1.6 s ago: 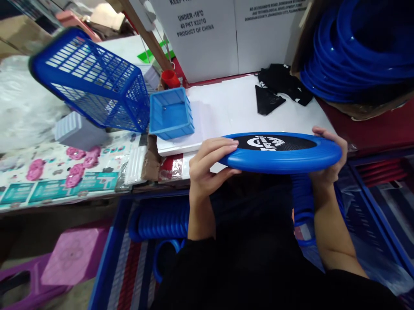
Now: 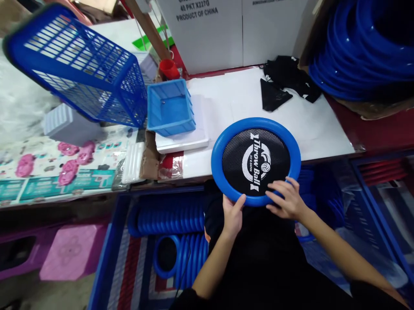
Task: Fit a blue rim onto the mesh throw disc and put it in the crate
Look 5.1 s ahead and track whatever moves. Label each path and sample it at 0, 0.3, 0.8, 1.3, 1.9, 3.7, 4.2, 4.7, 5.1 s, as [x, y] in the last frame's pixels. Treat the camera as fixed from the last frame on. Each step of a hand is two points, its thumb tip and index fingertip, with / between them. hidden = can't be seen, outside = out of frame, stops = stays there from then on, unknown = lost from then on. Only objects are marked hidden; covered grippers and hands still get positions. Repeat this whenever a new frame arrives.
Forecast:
blue-rimmed black mesh throw disc: [256, 162] [258, 172] [213, 193] [200, 210] [228, 198] outside outside [153, 275] [163, 275]
left hand: [245, 193]/[234, 184] [237, 203]/[228, 192] [173, 211]/[192, 189] [167, 194]/[177, 184] [212, 212]/[204, 195] outside [153, 309]/outside [174, 262]/[168, 265] [191, 240]/[187, 241]
right hand: [268, 198]/[266, 192] [295, 164]/[296, 163] [262, 182]/[256, 175] [231, 226]/[216, 202] [250, 206]/[240, 184] [172, 273]/[139, 295] unknown

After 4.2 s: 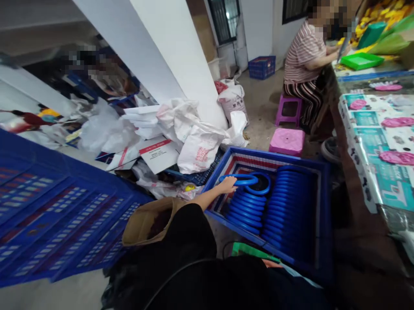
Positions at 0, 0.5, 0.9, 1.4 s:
blue-rimmed black mesh throw disc: [238, 180] [253, 184] [251, 195] [259, 201]
left hand: [238, 186]/[236, 182] [252, 194]/[251, 188] [261, 212]/[261, 206] unknown

